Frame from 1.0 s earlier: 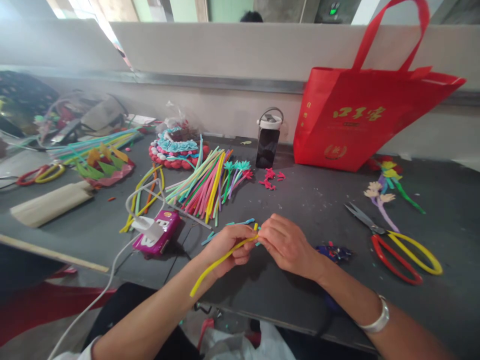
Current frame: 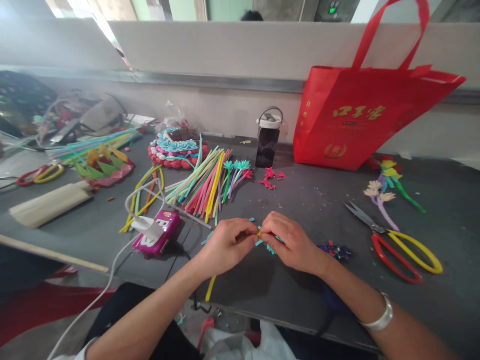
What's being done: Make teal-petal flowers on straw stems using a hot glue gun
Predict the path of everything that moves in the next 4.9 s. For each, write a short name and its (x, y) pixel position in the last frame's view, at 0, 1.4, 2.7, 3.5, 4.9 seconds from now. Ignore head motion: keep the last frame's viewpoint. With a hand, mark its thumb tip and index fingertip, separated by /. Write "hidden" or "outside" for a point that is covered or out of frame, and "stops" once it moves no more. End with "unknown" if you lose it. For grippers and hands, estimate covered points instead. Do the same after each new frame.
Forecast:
yellow straw stem: (213, 281) (221, 281) (223, 258) (222, 258) (256, 232)
right hand: (262, 237)/(266, 244) (261, 229)/(265, 239) (265, 236)/(265, 242) (265, 240)/(264, 247) (266, 226)/(267, 234)

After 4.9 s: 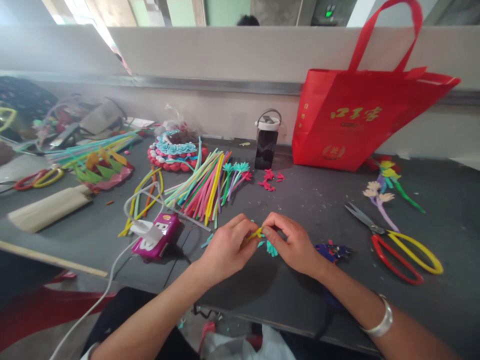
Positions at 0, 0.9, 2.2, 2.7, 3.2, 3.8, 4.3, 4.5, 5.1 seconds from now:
yellow straw stem: (255, 234) (259, 225) (260, 230) (222, 257) (214, 269) (224, 265) (214, 267) (220, 280) hidden
left hand: (256, 237)/(258, 239) (256, 229)/(257, 226) (255, 237)/(259, 235) (254, 242)/(254, 244) (257, 233)/(255, 242) (257, 249)/(251, 255) (260, 239)/(256, 247) (258, 250)/(255, 256) outside
right hand: (265, 228)/(267, 236) (268, 225)/(269, 233) (265, 227)/(267, 235) (265, 241)/(262, 245) (265, 235)/(265, 241) (267, 249)/(261, 250) (262, 243)/(258, 245) (260, 248)/(258, 250) outside

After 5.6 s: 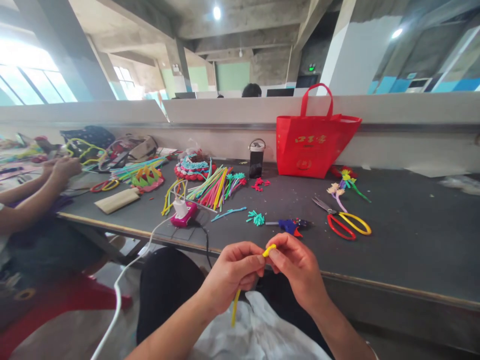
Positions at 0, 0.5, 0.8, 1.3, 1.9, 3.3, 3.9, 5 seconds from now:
yellow straw stem: (238, 295) (264, 253) (254, 297) (251, 301) (257, 300) (273, 207) (265, 198) (263, 202)
left hand: (266, 258)/(265, 263) (268, 261)/(268, 267) (263, 254)/(265, 244) (255, 253)/(255, 253) (255, 254)/(253, 256) (265, 189)/(264, 192) (266, 198)/(265, 200) (266, 201)/(265, 206)
right hand: (271, 250)/(270, 252) (268, 254)/(268, 256) (262, 251)/(260, 254) (255, 256)/(255, 263) (257, 263)/(258, 271) (267, 193)/(267, 199) (268, 200)/(269, 203) (267, 204)/(269, 207)

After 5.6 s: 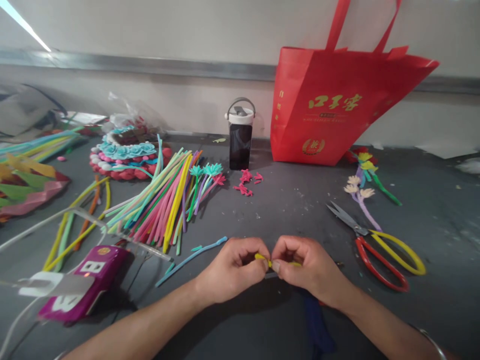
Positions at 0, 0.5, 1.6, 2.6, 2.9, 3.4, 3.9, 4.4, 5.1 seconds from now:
yellow straw stem: (267, 262) (268, 262) (271, 264) (290, 255) (282, 251) (287, 253) (284, 253) (262, 244) (218, 291)
left hand: (269, 266)/(265, 273) (273, 265)/(269, 273) (270, 268)/(266, 276) (273, 253)/(264, 262) (269, 252)/(264, 264) (271, 252)/(266, 258) (268, 249)/(263, 252) (276, 255)/(270, 256) (204, 246)/(214, 240)
right hand: (274, 268)/(279, 270) (276, 266)/(282, 268) (282, 266)/(282, 278) (275, 255)/(277, 262) (275, 251)/(275, 257) (276, 249)/(269, 250) (274, 251)/(270, 255) (270, 259)/(267, 267) (232, 340)/(244, 347)

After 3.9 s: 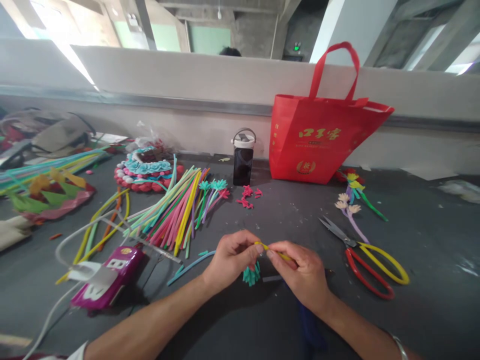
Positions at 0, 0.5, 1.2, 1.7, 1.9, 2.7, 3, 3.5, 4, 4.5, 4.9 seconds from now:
yellow straw stem: (279, 253) (261, 240) (228, 271) (200, 314) (219, 305) (205, 300) (204, 304) (193, 305) (179, 288) (180, 264) (186, 256)
blue hot glue gun: (307, 318) (307, 318) (307, 318) (307, 318) (307, 318) (307, 318) (307, 318) (323, 331) (238, 268) (236, 250) (210, 278)
left hand: (266, 247)/(262, 252) (270, 245)/(266, 249) (222, 231)/(227, 232) (233, 258)/(231, 275) (248, 277)/(244, 294) (234, 259)/(230, 270) (234, 261)/(230, 272) (222, 262)/(220, 271) (203, 247)/(205, 255) (201, 238)/(204, 239) (211, 248)/(209, 264)
right hand: (271, 251)/(268, 255) (267, 252)/(265, 262) (237, 313)/(246, 328) (254, 284)/(247, 265) (252, 288)/(245, 268) (313, 312)/(320, 290) (298, 322)/(317, 295) (330, 329)/(325, 297) (262, 269)/(248, 264) (256, 268)/(253, 258) (249, 282)/(241, 262)

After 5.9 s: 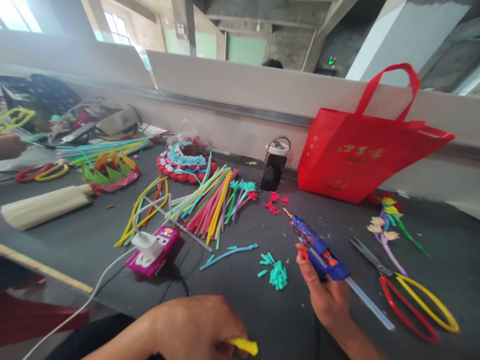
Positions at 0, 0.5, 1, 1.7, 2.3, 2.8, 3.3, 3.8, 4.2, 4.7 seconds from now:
yellow straw stem: (241, 345) (221, 262) (224, 264) (234, 250) (238, 245) (240, 245) (240, 245) (240, 245) (241, 244) (237, 249)
blue hot glue gun: (319, 252) (301, 269) (290, 277) (294, 273) (294, 271) (294, 270) (294, 271) (293, 270) (295, 268) (299, 263)
left hand: outside (240, 243)/(238, 255) (243, 244)/(248, 256) (247, 240)/(250, 251) (249, 241)/(251, 249) (251, 240)/(251, 251) (252, 240)/(251, 250) (253, 241)/(251, 251) (253, 240)/(253, 251) (251, 235)/(251, 247)
right hand: (302, 263)/(301, 251) (291, 286)/(289, 264) (286, 304)/(277, 281) (289, 297)/(286, 289) (289, 291)/(285, 287) (289, 288)/(283, 284) (287, 287)/(282, 284) (288, 288)/(282, 283) (289, 283)/(284, 284) (291, 276)/(295, 282)

